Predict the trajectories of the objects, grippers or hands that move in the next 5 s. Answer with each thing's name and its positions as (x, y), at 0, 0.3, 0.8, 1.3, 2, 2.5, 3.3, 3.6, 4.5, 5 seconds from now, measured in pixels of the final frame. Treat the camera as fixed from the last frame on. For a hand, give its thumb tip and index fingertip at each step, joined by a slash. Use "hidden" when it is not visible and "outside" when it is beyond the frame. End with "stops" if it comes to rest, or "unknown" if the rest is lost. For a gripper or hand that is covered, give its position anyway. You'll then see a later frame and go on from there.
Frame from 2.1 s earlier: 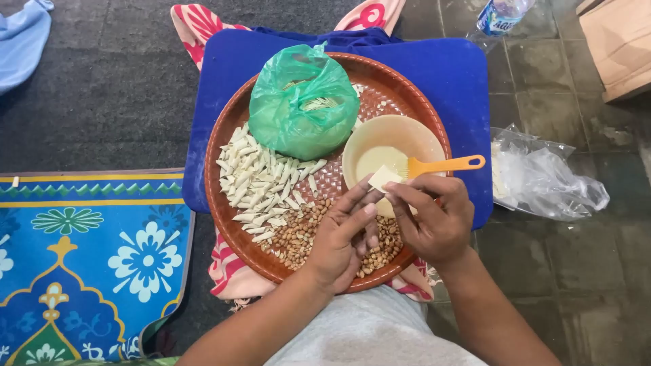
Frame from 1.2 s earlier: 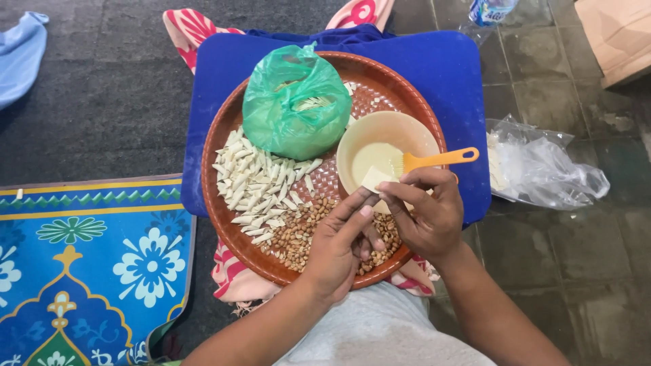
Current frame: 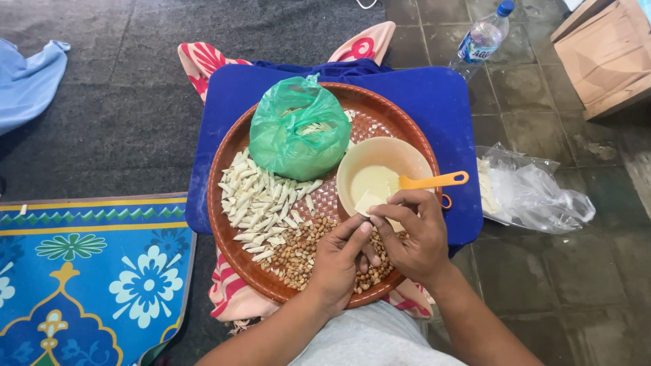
small pale dough wrapper: (369, 205) (371, 206) (372, 207) (370, 208) (366, 211) (365, 217) stops
left hand: (366, 231)/(374, 217) (368, 234)/(376, 222) (370, 235)/(374, 223) (371, 231)/(374, 222) (364, 222)/(367, 222) (362, 226)/(364, 225) (366, 230)/(366, 233) (367, 228)/(366, 234) (369, 230)/(367, 231) (366, 230)/(362, 231)
right hand: (375, 219)/(374, 209) (376, 224)/(378, 214) (377, 224)/(379, 214) (379, 223)/(380, 217) (374, 224)/(370, 219) (387, 215)/(377, 205) (379, 222)/(371, 218) (383, 226)/(370, 221) (388, 232)/(376, 220) (388, 235)/(375, 221)

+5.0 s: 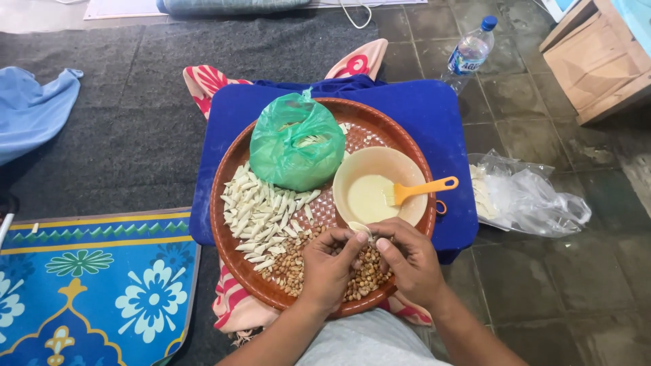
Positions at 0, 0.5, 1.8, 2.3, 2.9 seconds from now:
small pale dough wrapper: (360, 229) (364, 232) (363, 251) (361, 238) (361, 232)
left hand: (360, 240)/(357, 242) (364, 243)/(360, 243) (380, 262)/(357, 256) (366, 246)/(357, 247) (362, 238)/(357, 243)

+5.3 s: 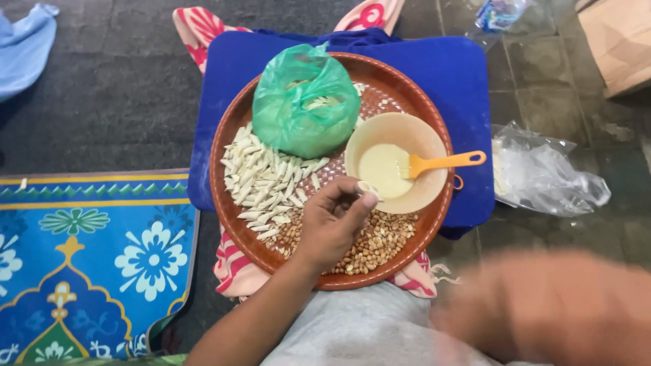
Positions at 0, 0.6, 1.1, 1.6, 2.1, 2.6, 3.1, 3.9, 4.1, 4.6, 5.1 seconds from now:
small pale dough wrapper: (368, 189) (381, 197) (387, 204) (385, 206) (290, 161) (280, 173) (269, 172) (277, 176) (285, 177) (226, 157) hidden
left hand: (371, 199)/(363, 198) (385, 207)/(376, 206) (388, 217)/(383, 212) (384, 218)/(381, 211) (289, 167)/(291, 167) (276, 180)/(275, 174) (261, 176)/(277, 174) (273, 182)/(284, 180) (282, 185)/(278, 178) (226, 168)/(220, 164) (258, 186)/(257, 174)

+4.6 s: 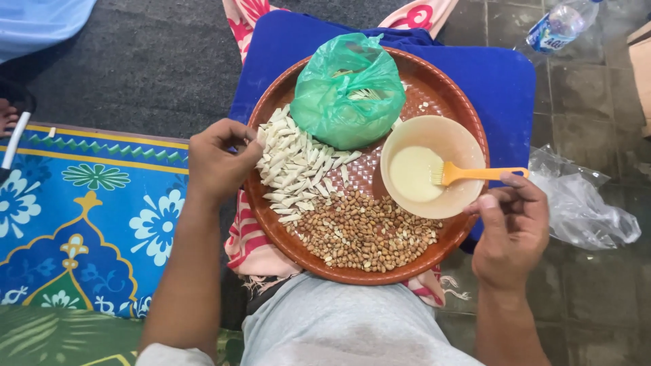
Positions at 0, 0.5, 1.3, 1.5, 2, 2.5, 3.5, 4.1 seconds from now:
left hand: (259, 147)/(255, 142) (287, 170)/(288, 158) (296, 152)/(293, 152) (296, 150)/(299, 146) (333, 222)/(342, 214) (349, 243)/(350, 238) (366, 247)/(368, 237) (356, 233)/(355, 219)
right hand: (490, 203)/(507, 180) (528, 218)/(548, 204) (483, 228)/(500, 223) (401, 254)/(397, 245) (356, 247)/(355, 238) (374, 241)/(377, 237) (374, 258)/(376, 249) (375, 256)/(376, 250)

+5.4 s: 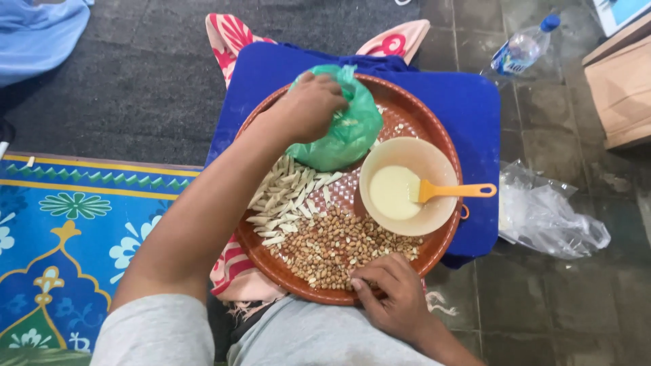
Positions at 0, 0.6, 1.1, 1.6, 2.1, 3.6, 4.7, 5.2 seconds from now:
left hand: (322, 114)/(344, 109) (336, 116)/(334, 114) (336, 109)/(336, 111) (334, 105)/(333, 106) (331, 106)/(331, 108) (339, 104)/(346, 105) (351, 120)/(337, 114) (343, 110)/(344, 112)

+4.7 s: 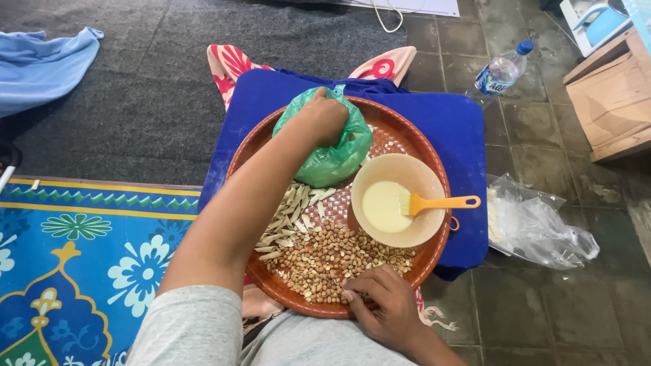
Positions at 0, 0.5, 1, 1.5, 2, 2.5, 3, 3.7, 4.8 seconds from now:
left hand: (344, 135)/(330, 130) (336, 126)/(337, 127) (331, 130)/(337, 127) (336, 143)/(341, 138) (308, 148)/(309, 148) (304, 148)/(312, 143) (303, 147)/(314, 147) (304, 143)/(315, 141) (311, 117)/(317, 108)

